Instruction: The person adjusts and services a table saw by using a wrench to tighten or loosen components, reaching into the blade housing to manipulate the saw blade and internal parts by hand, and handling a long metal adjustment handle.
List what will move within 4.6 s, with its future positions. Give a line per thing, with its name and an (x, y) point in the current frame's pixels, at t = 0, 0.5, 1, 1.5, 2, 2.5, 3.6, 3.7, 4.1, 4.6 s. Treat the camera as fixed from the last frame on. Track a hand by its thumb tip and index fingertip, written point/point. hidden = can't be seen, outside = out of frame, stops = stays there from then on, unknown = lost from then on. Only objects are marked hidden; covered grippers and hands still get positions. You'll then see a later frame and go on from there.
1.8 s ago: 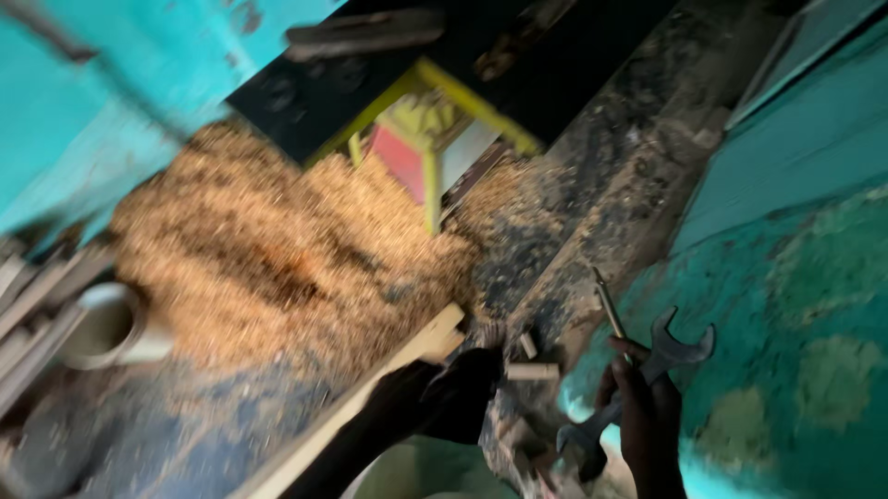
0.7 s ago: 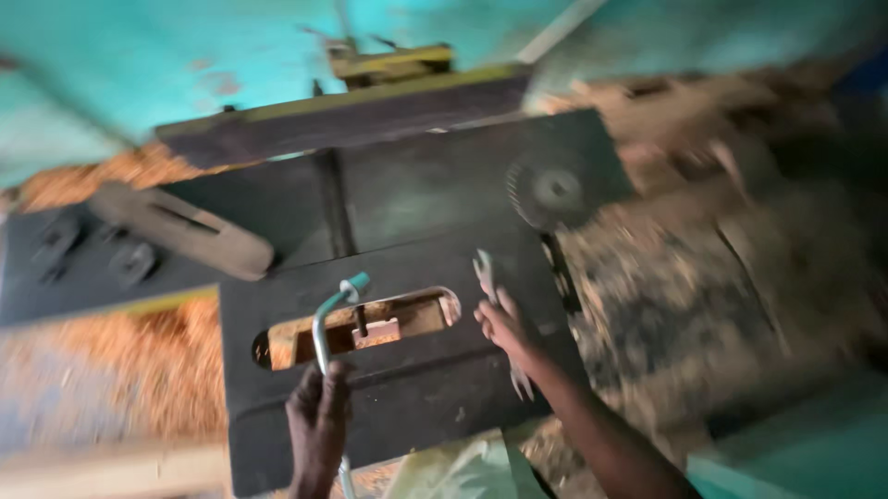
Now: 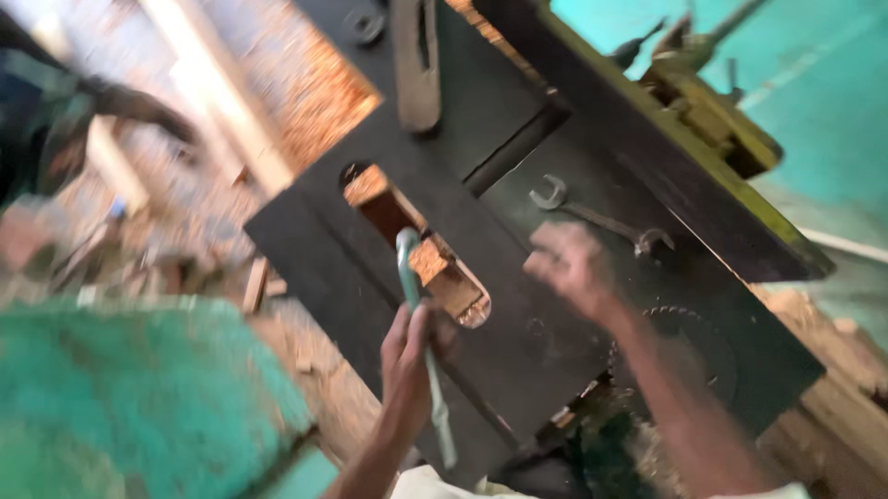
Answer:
L-shaped chrome socket wrench: (423, 340) (690, 304) (722, 303) (675, 272) (648, 278) (682, 253) (605, 197) (594, 196) (557, 177) (554, 178)
left hand: (421, 311)/(438, 315) (499, 307)/(489, 301) (452, 290)/(449, 279) (476, 306)/(476, 302) (457, 311)/(458, 298) (426, 235)/(419, 225) (423, 227)/(419, 228) stops
right hand: (531, 267)/(534, 241) (698, 327)/(679, 307) (736, 330)/(715, 309) (685, 293)/(665, 277) (652, 292)/(638, 270) (680, 269)/(658, 242) (589, 188)/(576, 168) (575, 179)/(565, 159) (536, 159)/(527, 140) (533, 165)/(526, 141)

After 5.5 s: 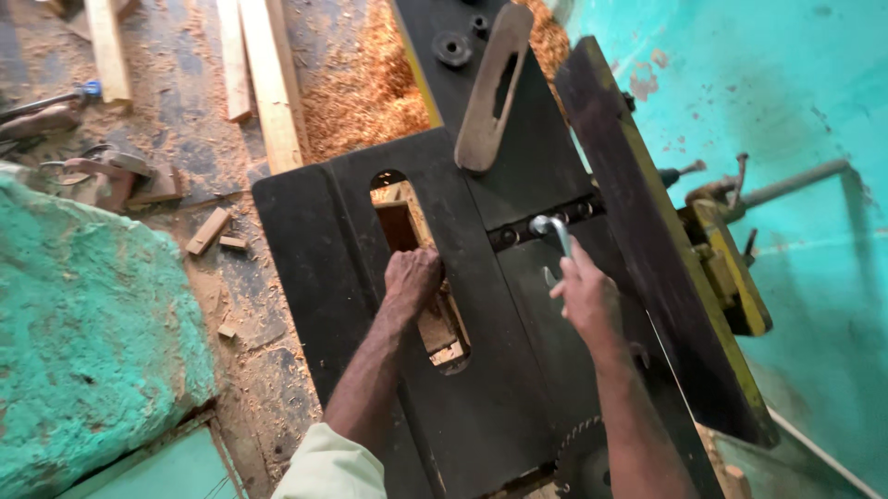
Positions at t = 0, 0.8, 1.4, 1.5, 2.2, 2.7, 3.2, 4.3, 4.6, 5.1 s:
L-shaped chrome socket wrench: (576, 274) (602, 269) (584, 280) (583, 278) (585, 266) (606, 263) (601, 280) stops
left hand: (430, 263)/(428, 261) (432, 262)/(427, 260) (428, 262)/(425, 272) (428, 263)/(425, 273) (428, 266)/(426, 272) (431, 267)/(428, 269) (431, 264)/(430, 268) (428, 262)/(425, 265) (430, 266)/(428, 267) (434, 93)/(426, 81)
right hand: (564, 261)/(568, 236) (588, 260)/(591, 237) (573, 259)/(578, 238) (575, 260)/(580, 240) (566, 246)/(571, 223) (573, 249)/(574, 223) (581, 270)/(585, 237) (436, 381)/(440, 357) (388, 337)/(416, 309) (400, 328)/(429, 305)

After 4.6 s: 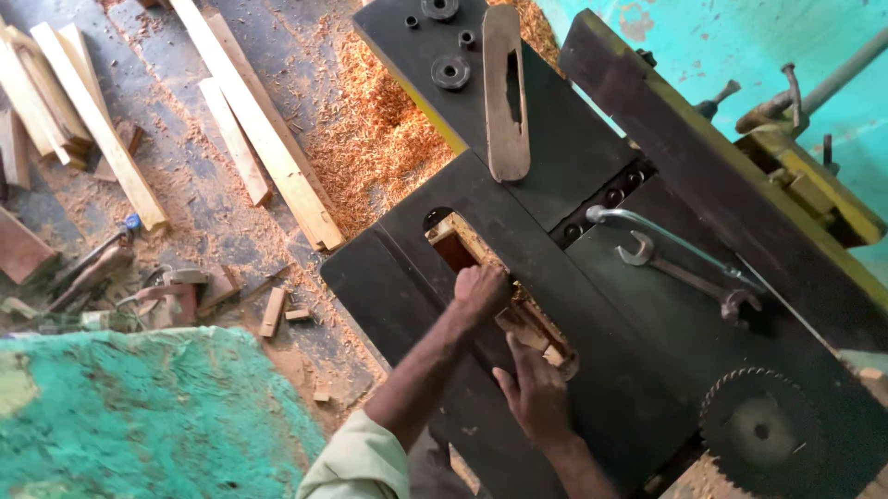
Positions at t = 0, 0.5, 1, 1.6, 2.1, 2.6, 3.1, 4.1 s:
round metal flange washer: (450, 72) (450, 72) (439, 90) (460, 203) (478, 300) (490, 293) (491, 292) hidden
left hand: (499, 283)/(496, 285) (446, 123)/(433, 115) (454, 99)/(442, 62) (421, 303)/(458, 276) (462, 295)/(463, 287) (490, 303)/(480, 305) (488, 292)/(484, 299) (443, 160)/(454, 157)
right hand: (495, 370)/(511, 334) (500, 356)/(519, 324) (513, 291)/(531, 282) (465, 304)/(477, 281) (487, 294)/(495, 283) (496, 299)/(508, 291) (512, 283)/(523, 287) (500, 275)/(504, 287)

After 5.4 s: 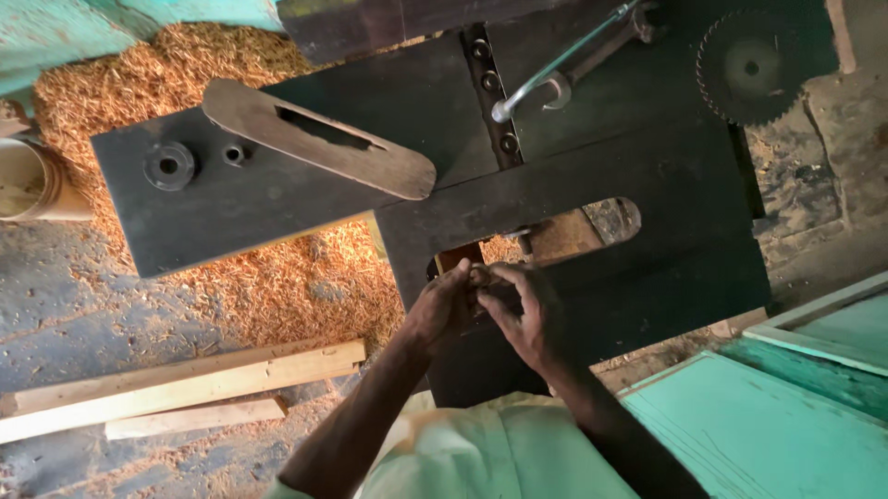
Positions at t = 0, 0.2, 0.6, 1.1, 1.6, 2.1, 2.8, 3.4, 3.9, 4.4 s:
circular saw blade: (751, 67) (751, 67) (751, 67) (751, 67) (751, 67) (751, 67) (751, 67) (751, 67) (756, 64) (703, 180)
small metal spacer ring: (476, 276) (496, 275) (517, 266) (520, 249) hidden hidden hidden hidden hidden hidden
left hand: (461, 261)/(476, 277) (481, 264)/(496, 277) (502, 259)/(510, 263) (496, 269)/(497, 270) (507, 275)/(514, 268) (525, 265)/(533, 270) (498, 279)/(507, 272) (512, 270)/(508, 252) (541, 275)/(522, 264) (530, 280)/(518, 263)
right hand: (482, 296)/(495, 267) (495, 290)/(512, 266) (524, 272)/(537, 260) (518, 255)/(528, 250) (515, 253)/(536, 253) (524, 255)/(537, 247) (517, 242)/(530, 242) (692, 188)/(695, 181) (781, 93)/(763, 89) (756, 164)/(747, 157)

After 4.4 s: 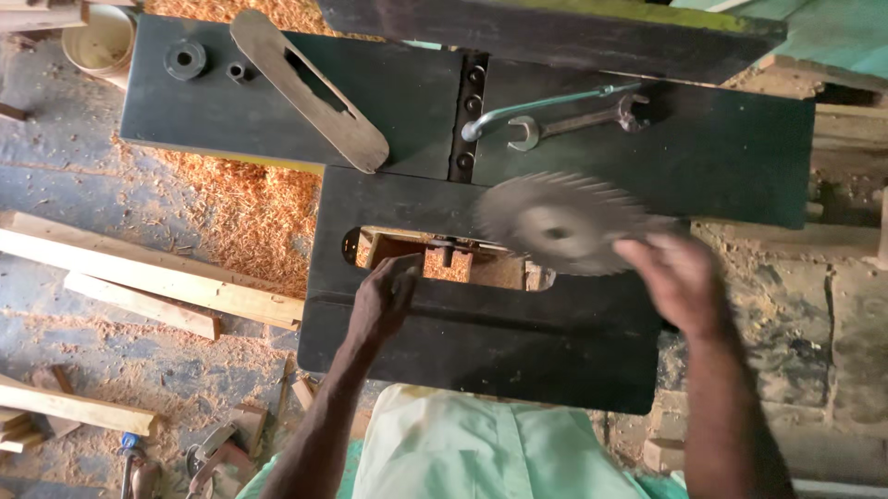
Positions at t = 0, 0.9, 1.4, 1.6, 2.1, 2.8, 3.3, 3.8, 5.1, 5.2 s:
circular saw blade: (559, 229) (444, 249) (438, 247) (436, 248) (439, 244) stops
round metal flange washer: (185, 58) (185, 58) (185, 58) (185, 58) (185, 58) (185, 58) (185, 57) (292, 240) (438, 274) (436, 272)
left hand: (412, 271)/(413, 254) (436, 312)/(428, 262) (436, 319)/(434, 245) (432, 317)/(436, 246) (433, 320)/(434, 245) (368, 280)/(365, 267) (203, 63)/(170, 26) (272, 240)/(308, 241) (419, 304)/(452, 274) (417, 303)/(456, 271)
right hand: (627, 243)/(625, 236) (457, 258)/(459, 253) (448, 252)/(449, 248) (448, 254)/(448, 248) (450, 250)/(451, 245) (483, 257)/(495, 237) (452, 318)/(459, 309) (263, 239)/(279, 214) (446, 269)/(463, 265) (446, 261)/(457, 255)

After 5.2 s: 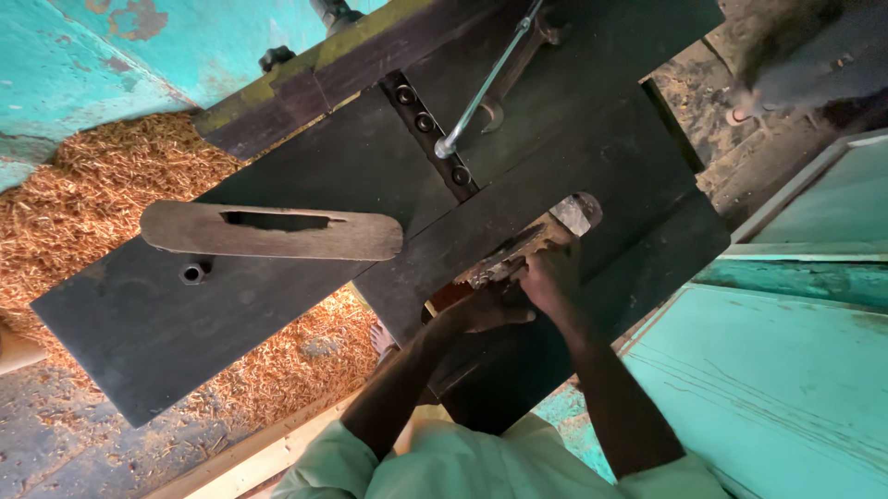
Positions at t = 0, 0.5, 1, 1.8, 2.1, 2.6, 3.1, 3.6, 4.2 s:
metal hex nut: (194, 273) (194, 273) (194, 273) (394, 370) (473, 352) (508, 313) (503, 285) stops
left hand: (532, 320)/(521, 267) (525, 303)/(519, 270) (485, 345)/(479, 318) (396, 371)/(400, 346) (475, 356)/(478, 332) (482, 340)/(479, 304) (519, 305)/(520, 288) stops
right hand: (515, 268)/(519, 255) (510, 264)/(515, 251) (509, 260)/(517, 254) (458, 383)/(460, 345) (463, 376)/(469, 338) (498, 325)/(501, 295) (512, 271)/(510, 263) (505, 272)/(502, 259) (497, 274)/(503, 247)

